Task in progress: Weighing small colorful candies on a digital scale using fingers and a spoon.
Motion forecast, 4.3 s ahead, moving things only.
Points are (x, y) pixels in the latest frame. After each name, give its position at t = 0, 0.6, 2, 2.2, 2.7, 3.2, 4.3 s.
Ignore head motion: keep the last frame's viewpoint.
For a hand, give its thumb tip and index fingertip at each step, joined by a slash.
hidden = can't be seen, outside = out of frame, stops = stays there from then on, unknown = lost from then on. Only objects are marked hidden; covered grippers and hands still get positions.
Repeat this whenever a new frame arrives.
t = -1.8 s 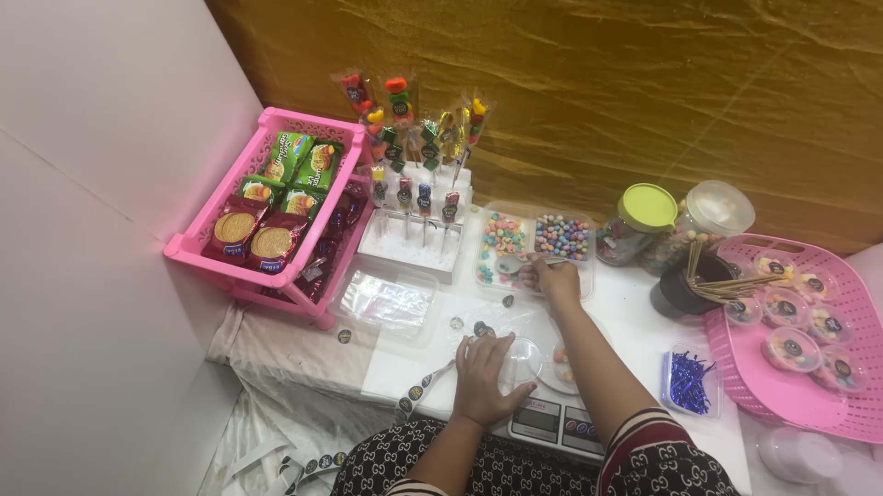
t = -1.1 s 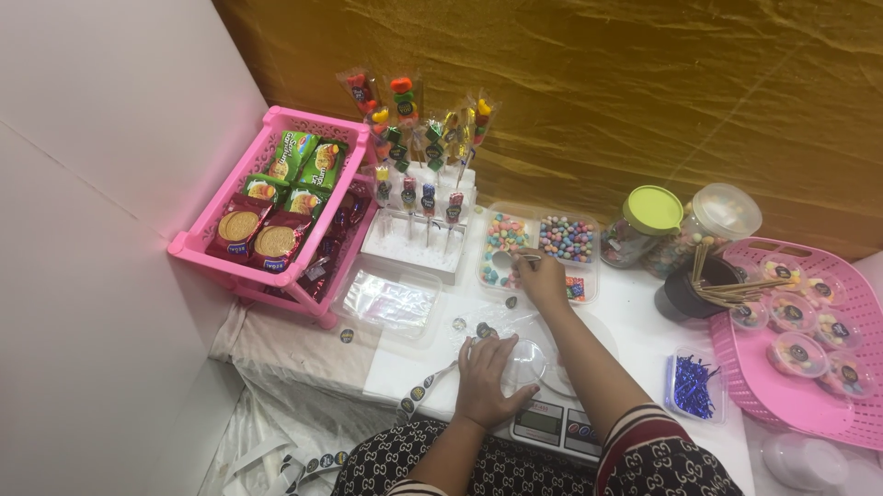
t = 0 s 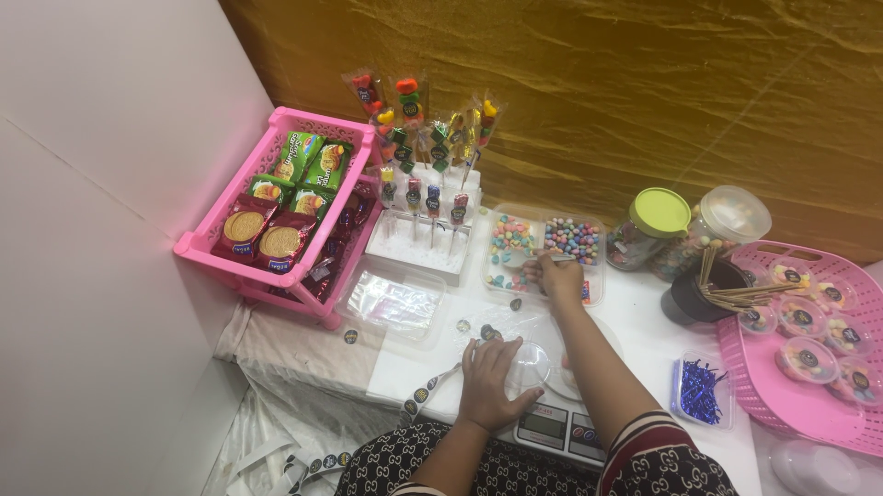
small metal spoon: (539, 260) (527, 267) (605, 393) (607, 390) (613, 379) (526, 274) (564, 284)
right hand: (539, 253)/(533, 265) (530, 263)/(525, 267) (606, 397)/(597, 384) (610, 394)/(603, 382) (612, 382)/(606, 373) (525, 277)/(520, 273) (578, 280)/(565, 280)

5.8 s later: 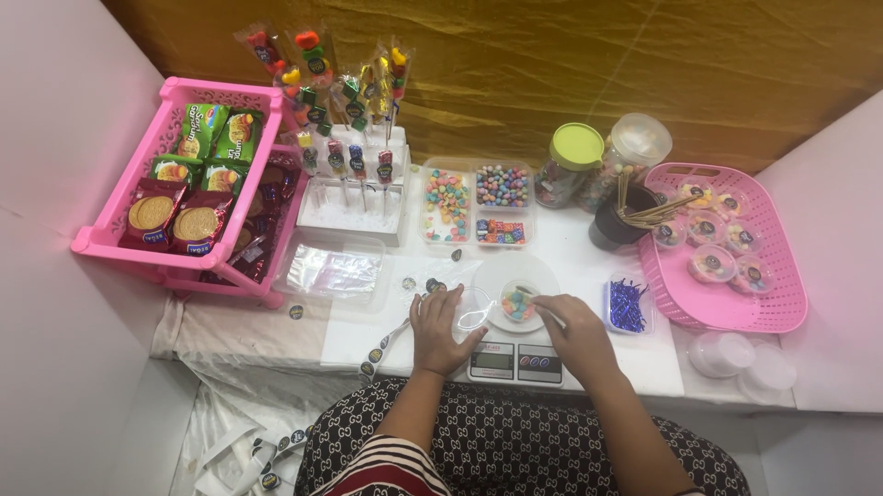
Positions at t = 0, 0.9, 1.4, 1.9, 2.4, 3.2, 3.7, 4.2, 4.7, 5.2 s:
small metal spoon: (539, 309) (550, 310) (541, 294) (462, 214) (455, 216) (468, 215) (495, 219) (560, 287) (536, 319) (541, 319)
right hand: (543, 310)/(532, 302) (550, 313)/(542, 307) (541, 295)/(537, 291) (461, 221)/(456, 211) (451, 213)/(449, 216) (475, 207)/(471, 211) (506, 214)/(495, 224) (574, 284)/(565, 282) (538, 320)/(530, 313) (545, 321)/(536, 313)

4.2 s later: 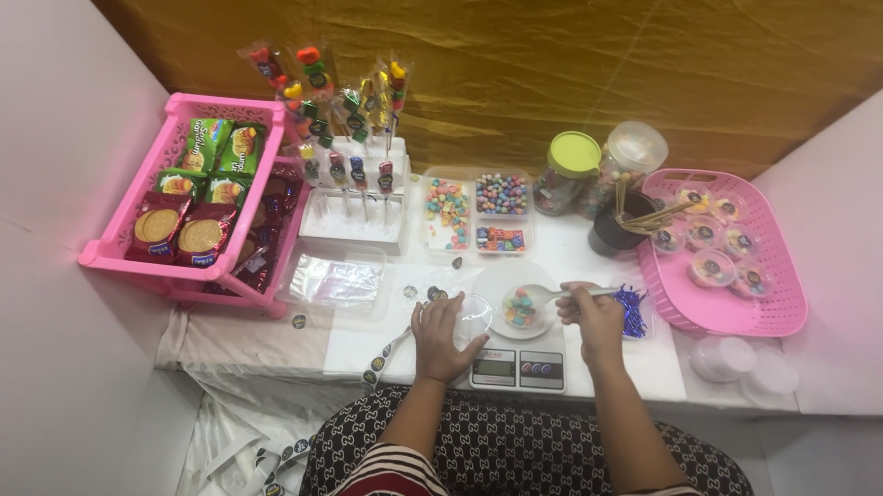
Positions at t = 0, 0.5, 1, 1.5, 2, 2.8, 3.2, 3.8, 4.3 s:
small metal spoon: (561, 293) (539, 326) (544, 326) (539, 333) (541, 331) (547, 327) (546, 328) (547, 328) (541, 320)
right hand: (575, 290)/(566, 289) (541, 327)/(533, 320) (548, 327)/(539, 320) (538, 335)/(533, 330) (541, 331)/(532, 323) (549, 332)/(540, 324) (544, 333)/(536, 325) (551, 333)/(538, 324) (542, 326)/(534, 317)

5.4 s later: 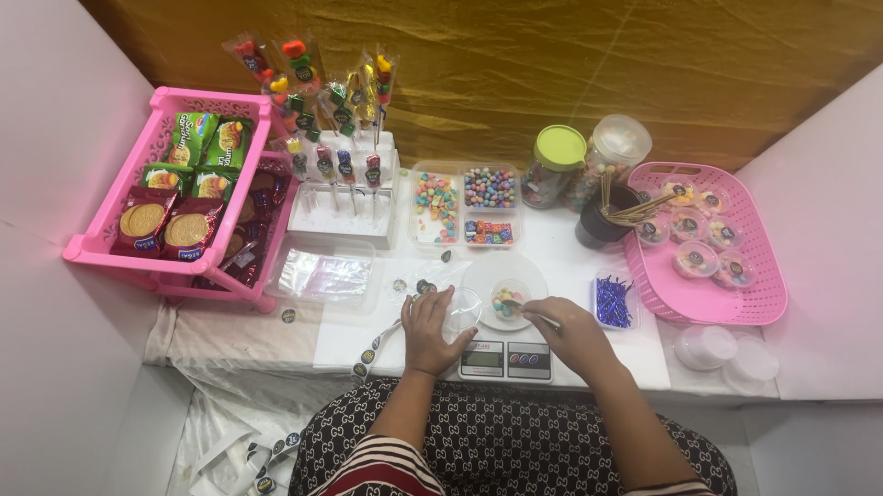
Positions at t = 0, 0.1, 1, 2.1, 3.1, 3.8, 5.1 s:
small metal spoon: (531, 313) (533, 307) (529, 306) (531, 311) (539, 291) (436, 216) (444, 200)
right hand: (531, 318)/(524, 308) (533, 314)/(527, 305) (528, 308)/(522, 298) (532, 315)/(526, 308) (535, 295)/(532, 289) (434, 219)/(434, 220) (450, 200)/(449, 203)

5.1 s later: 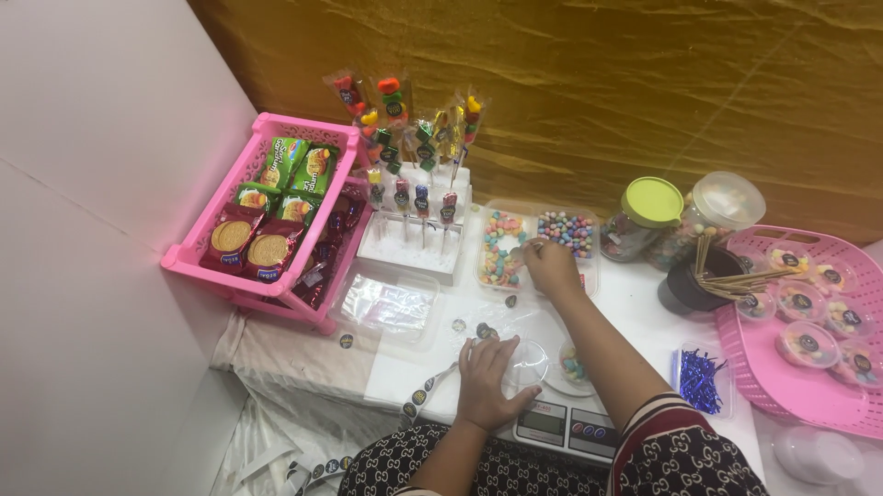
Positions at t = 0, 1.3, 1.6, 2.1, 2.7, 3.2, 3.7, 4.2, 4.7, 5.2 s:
small metal spoon: (521, 248) (542, 256) (565, 267) (631, 351) (626, 382) (615, 392) (610, 392) (622, 392) (620, 393) (539, 276)
right hand: (528, 249)/(525, 251) (562, 249)/(552, 256) (584, 262)/(572, 265) (641, 342)/(630, 343) (628, 384)/(618, 374) (611, 396)/(601, 384) (605, 392)/(593, 378) (620, 394)/(607, 382) (617, 400)/(607, 389) (538, 282)/(528, 267)

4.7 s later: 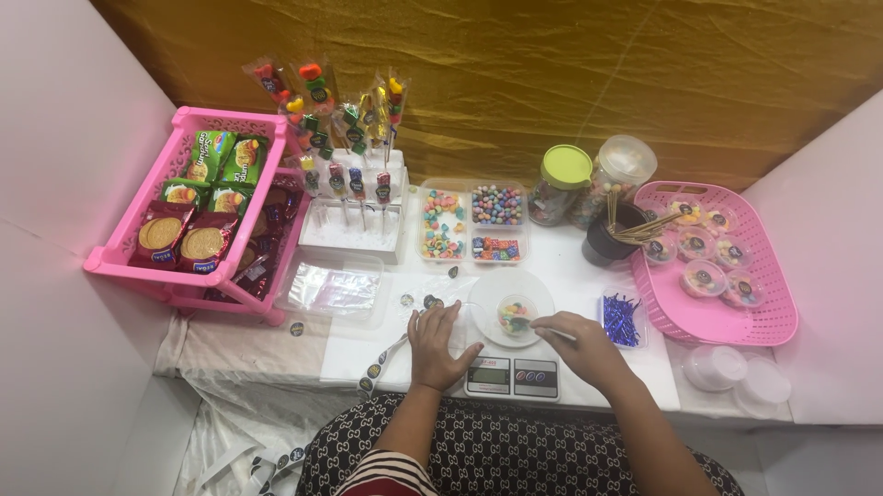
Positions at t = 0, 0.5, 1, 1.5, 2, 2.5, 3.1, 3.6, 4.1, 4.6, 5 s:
small metal spoon: (542, 328) (471, 240) (469, 230) (473, 233) (476, 233) (488, 234) (551, 297) (533, 320) (543, 311) stops
right hand: (540, 334)/(532, 326) (470, 245)/(460, 234) (470, 228)/(460, 232) (482, 224)/(472, 231) (483, 226)/(473, 231) (498, 227)/(488, 234) (561, 291)/(547, 292) (534, 322)/(526, 317) (545, 311)/(538, 308) stops

